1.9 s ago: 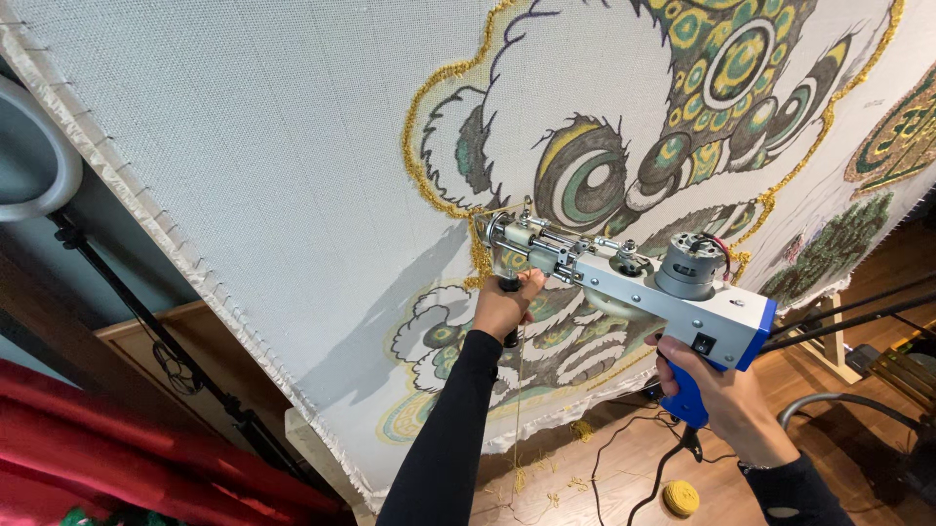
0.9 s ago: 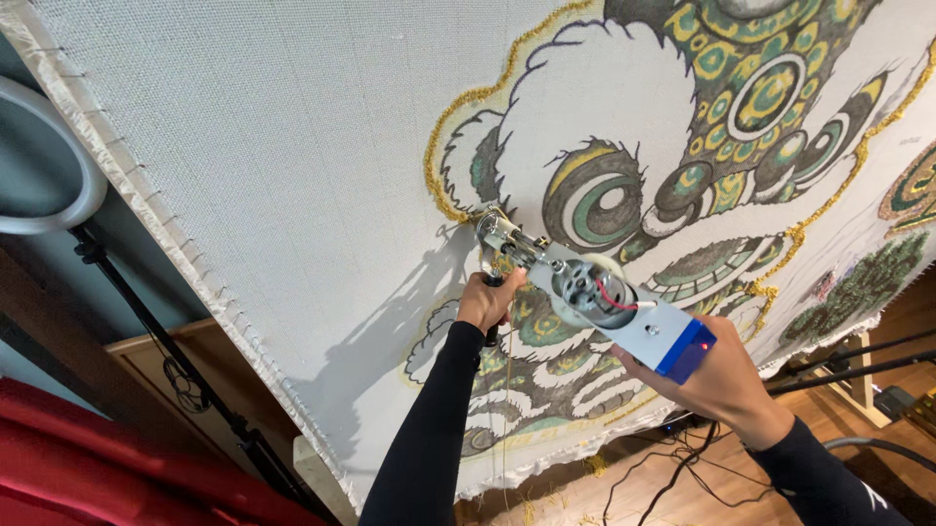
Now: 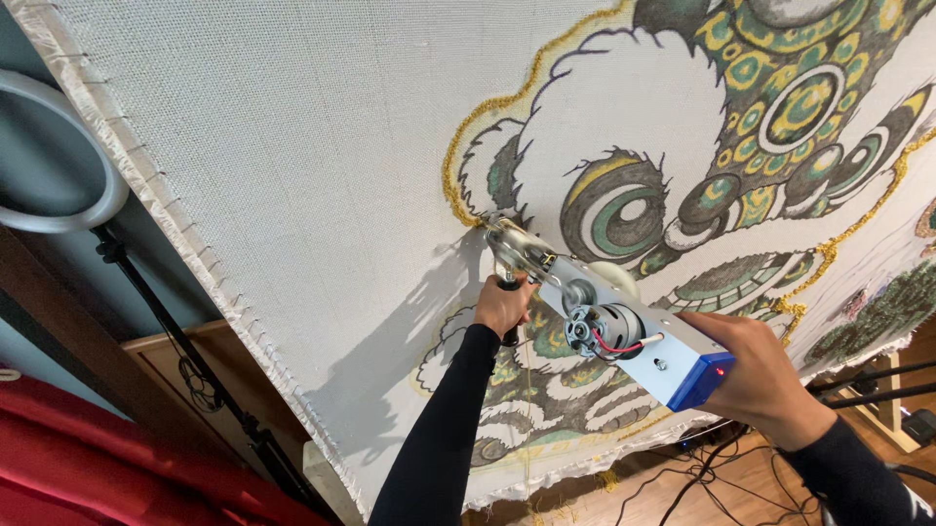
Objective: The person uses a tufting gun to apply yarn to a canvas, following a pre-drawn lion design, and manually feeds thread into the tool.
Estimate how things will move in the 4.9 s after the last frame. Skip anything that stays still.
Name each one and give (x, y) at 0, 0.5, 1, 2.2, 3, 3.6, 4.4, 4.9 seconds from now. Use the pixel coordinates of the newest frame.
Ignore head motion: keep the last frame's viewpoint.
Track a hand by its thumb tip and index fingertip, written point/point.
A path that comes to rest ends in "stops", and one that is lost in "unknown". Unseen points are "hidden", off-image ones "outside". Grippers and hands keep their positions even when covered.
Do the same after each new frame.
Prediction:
silver and blue tufting gun: (611, 324) (617, 317) (611, 317) (770, 360) (761, 368) (721, 359) (700, 346) (622, 320)
left hand: (531, 279)/(521, 289) (529, 278)/(508, 293) (524, 273)/(518, 283) (602, 325)/(606, 335) (601, 343)/(605, 348) (578, 343)/(577, 349) (570, 326)/(574, 330) (539, 294)/(534, 290)
right hand: (666, 387)/(671, 316) (631, 376)/(639, 341) (619, 374)/(628, 358) (802, 428)/(752, 403) (794, 430)/(741, 411) (744, 420)/(712, 410) (717, 403)/(706, 402) (647, 398)/(654, 361)

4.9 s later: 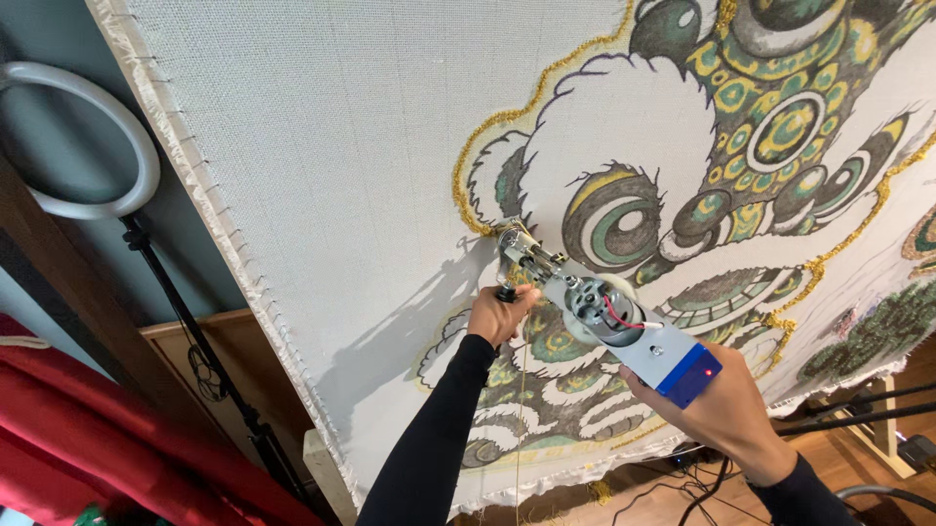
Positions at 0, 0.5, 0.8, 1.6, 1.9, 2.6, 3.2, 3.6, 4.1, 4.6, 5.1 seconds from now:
silver and blue tufting gun: (611, 317) (609, 320) (616, 317) (627, 328) (702, 349) (696, 352) (674, 339) (610, 315) (605, 313) (609, 308) (666, 330)
left hand: (538, 294)/(533, 291) (536, 289)/(528, 288) (535, 290)/(527, 289) (544, 294)/(537, 291) (577, 318)/(580, 328) (567, 322)/(572, 327) (565, 312)/(558, 327) (538, 283)/(528, 298) (527, 283)/(524, 290) (526, 278)/(524, 283) (555, 297)/(559, 304)
right hand: (629, 382)/(637, 351) (627, 378)/(638, 341) (618, 368)/(626, 351) (635, 382)/(643, 351) (721, 399)/(702, 382) (711, 398)/(694, 389) (683, 389)/(677, 377) (636, 382)/(655, 336) (626, 371)/(634, 336) (612, 360)/(619, 347) (674, 380)/(663, 357)

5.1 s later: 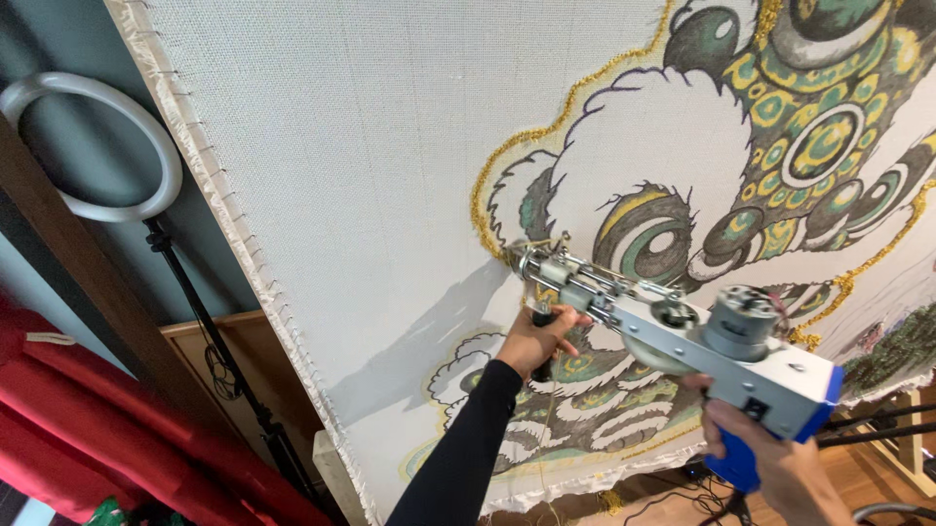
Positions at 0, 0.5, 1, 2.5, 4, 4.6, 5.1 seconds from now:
silver and blue tufting gun: (695, 354) (749, 389) (726, 379) (642, 328) (763, 393) (801, 454) (779, 454)
left hand: (575, 312)/(579, 319) (603, 337)/(605, 340) (595, 338)/(587, 348) (552, 293)/(545, 294) (618, 330)/(620, 340) (538, 279)/(524, 261) (538, 299)/(533, 295)
right hand: (704, 408)/(691, 383) (773, 453)/(736, 422) (744, 437)/(719, 415) (675, 392)/(686, 334) (777, 449)/(747, 417) (809, 524)/(764, 484) outside/(754, 494)

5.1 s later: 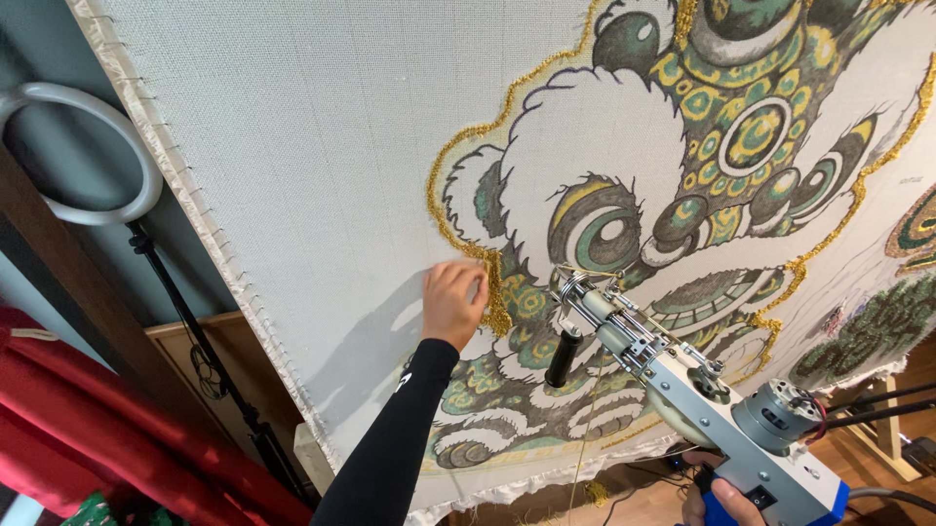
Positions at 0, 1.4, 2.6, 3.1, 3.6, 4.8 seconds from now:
silver and blue tufting gun: (709, 416) (702, 427) (623, 378) (590, 368) (552, 344) (548, 342)
left hand: (484, 281)/(480, 277) (526, 357)/(525, 345) (534, 345)/(524, 349) (521, 324)/(518, 323) (503, 307)/(500, 313) (505, 299)/(498, 304)
right hand: (720, 487)/(690, 455) (705, 490)/(680, 469) (620, 423)/(607, 421) (581, 417)/(590, 399) (538, 392)/(553, 376) (564, 397)/(580, 343)

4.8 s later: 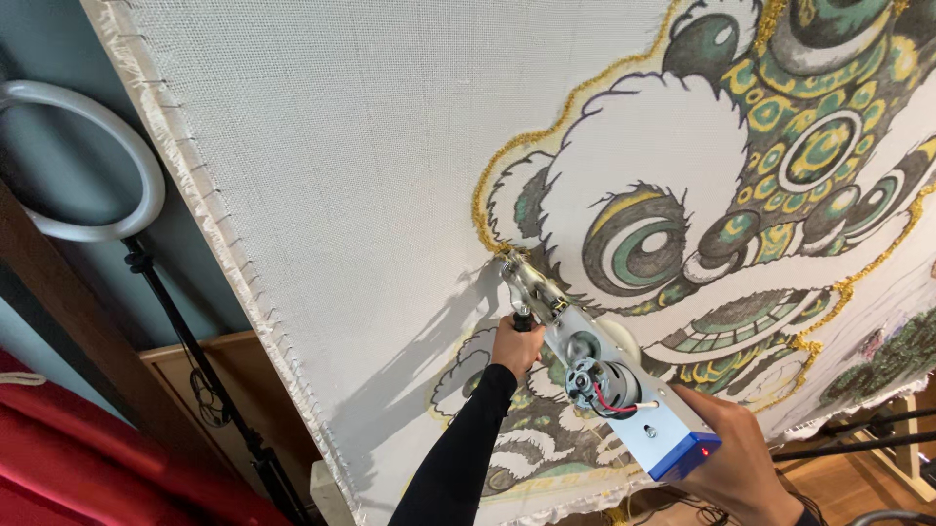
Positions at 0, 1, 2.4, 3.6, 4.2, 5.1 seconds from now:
silver and blue tufting gun: (604, 380) (604, 367) (601, 362) (602, 354) stops
left hand: (544, 325)/(536, 331) (530, 321)/(524, 322) (527, 315)/(521, 315) (520, 303)/(515, 315) (518, 300)/(509, 313) (513, 294)/(493, 307)
right hand: (642, 455)/(655, 390) (623, 443)/(630, 395) (625, 441)/(637, 381) (608, 429)/(619, 407) (610, 428)/(624, 402) (609, 416)/(628, 397)

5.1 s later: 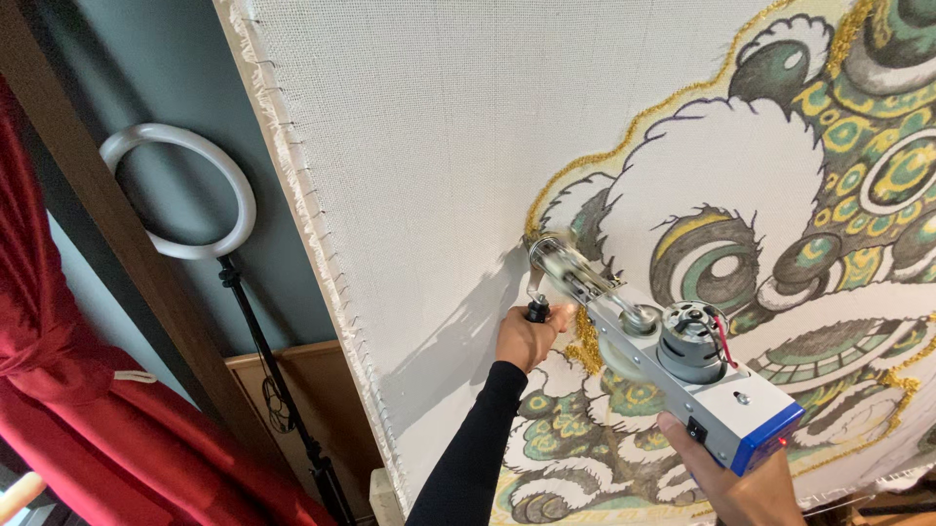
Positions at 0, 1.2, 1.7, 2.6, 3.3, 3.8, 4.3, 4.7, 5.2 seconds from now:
silver and blue tufting gun: (665, 365) (678, 349) (787, 375) (823, 465) (779, 489) (787, 469) (780, 448) (754, 427) (683, 384)
left hand: (570, 308)/(549, 321) (569, 288)/(563, 303) (627, 331)/(637, 335) (670, 410)/(656, 392) (627, 422)/(630, 424) (647, 403)/(643, 407) (644, 393)/(638, 406) (638, 381)/(631, 389) (607, 342)/(600, 343)
right hand: (667, 424)/(685, 407) (663, 400)/(677, 416) (815, 457)/(764, 428) outside outside/(787, 523) outside (804, 518)/(759, 511) (764, 486)/(745, 486) (713, 458)/(725, 416)

